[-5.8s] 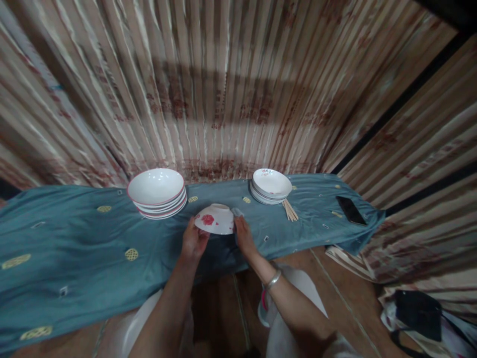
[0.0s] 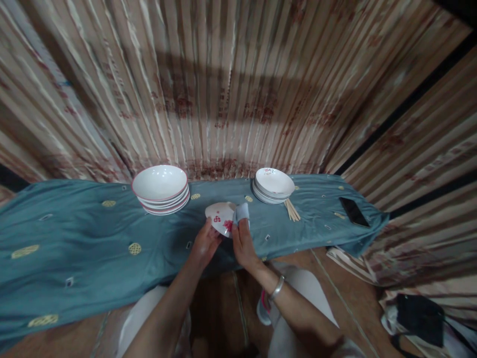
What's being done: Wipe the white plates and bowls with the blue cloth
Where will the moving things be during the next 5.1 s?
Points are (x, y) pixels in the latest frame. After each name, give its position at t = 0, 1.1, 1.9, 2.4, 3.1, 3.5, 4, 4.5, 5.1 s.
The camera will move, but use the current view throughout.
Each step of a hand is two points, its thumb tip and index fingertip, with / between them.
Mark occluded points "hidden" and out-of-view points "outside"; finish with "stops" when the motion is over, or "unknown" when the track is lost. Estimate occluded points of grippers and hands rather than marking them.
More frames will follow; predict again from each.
light blue cloth: (242, 212) (218, 223) (241, 214) (237, 203) (233, 205) (232, 209) (222, 212) (230, 205) (235, 211)
left hand: (211, 218)/(222, 215) (206, 224)/(214, 221) (214, 225)/(216, 221) (221, 226)/(219, 226) (219, 226)/(218, 224) (218, 225)/(218, 223) (223, 225)/(222, 223) (222, 226)/(222, 223) (219, 224)/(219, 222)
right hand: (233, 228)/(231, 216) (217, 244)/(210, 239) (237, 224)/(232, 223) (237, 207)/(231, 204) (227, 221)/(223, 209) (234, 220)/(225, 214) (224, 218)/(218, 209) (234, 205)/(228, 200) (229, 224)/(238, 208)

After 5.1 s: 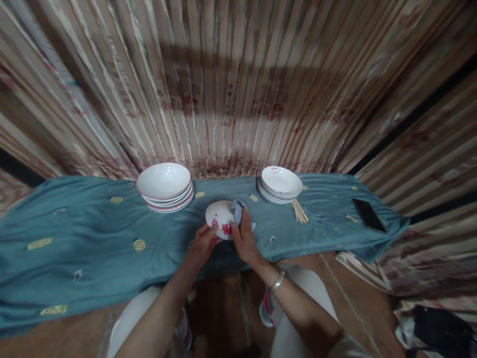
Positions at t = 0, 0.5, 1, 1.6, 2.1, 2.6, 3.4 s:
white bowl with red flowers: (222, 220) (225, 214) (229, 220) (235, 226) (237, 221) (226, 220) hidden
light blue cloth: (238, 211) (225, 223) (220, 218) (229, 204) (242, 200) (238, 204) (218, 222)
right hand: (232, 224)/(242, 207) (220, 248)/(224, 223) (219, 236)/(216, 219) (236, 207)/(228, 199) (248, 192)/(237, 197) (244, 204)/(235, 205) (218, 241)/(220, 218)

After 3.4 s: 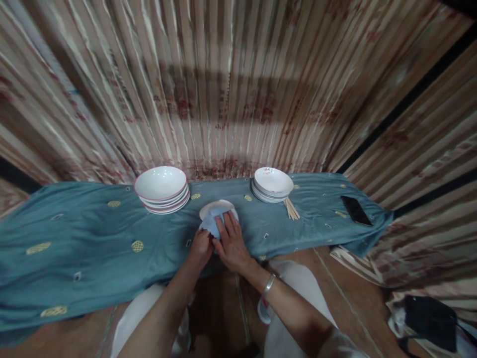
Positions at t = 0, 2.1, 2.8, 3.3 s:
white bowl with red flowers: hidden (261, 219) (282, 219) (283, 220)
light blue cloth: (214, 221) (261, 248) (278, 247) (271, 250)
right hand: (215, 239)/(215, 217) (265, 232)/(261, 232) (289, 230)/(282, 228) (279, 231)/(271, 233)

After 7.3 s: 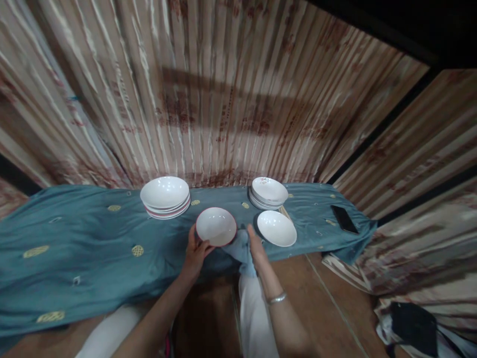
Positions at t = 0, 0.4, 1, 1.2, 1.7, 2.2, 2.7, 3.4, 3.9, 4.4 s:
light blue cloth: (241, 249) (254, 249) (264, 254) (261, 257) (238, 238) (216, 221) stops
left hand: (209, 238)/(196, 223) (208, 238)/(196, 224) (207, 238)/(196, 224) (207, 238)/(196, 224) (209, 235)/(197, 221) (210, 231)/(201, 218) (205, 224)/(200, 215) (205, 225)/(202, 216) (204, 224)/(202, 216) (202, 227)/(200, 219)
right hand: (248, 224)/(241, 233) (265, 231)/(258, 232) (272, 238)/(269, 234) (267, 235)/(258, 238) unknown

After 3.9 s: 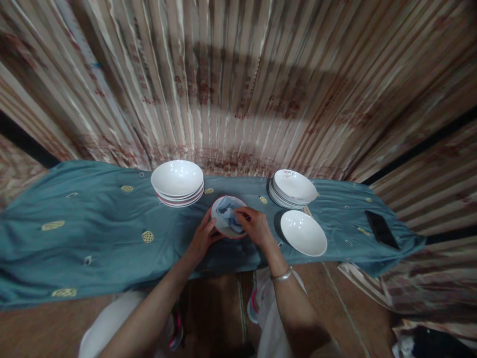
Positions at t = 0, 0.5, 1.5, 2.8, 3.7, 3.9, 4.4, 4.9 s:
left hand: (217, 217)/(215, 206) (214, 219)/(212, 210) (215, 203)/(211, 200) (219, 211)/(220, 205) (215, 208)/(220, 204) (215, 205)/(220, 203) (219, 207)/(222, 202) (216, 216)/(221, 213)
right hand: (237, 215)/(232, 212) (241, 221)/(239, 220) (245, 207)/(238, 209) (246, 208)/(242, 202) (244, 209)/(238, 205) (244, 206)/(239, 202) (246, 206)/(242, 204) (243, 211)/(237, 210)

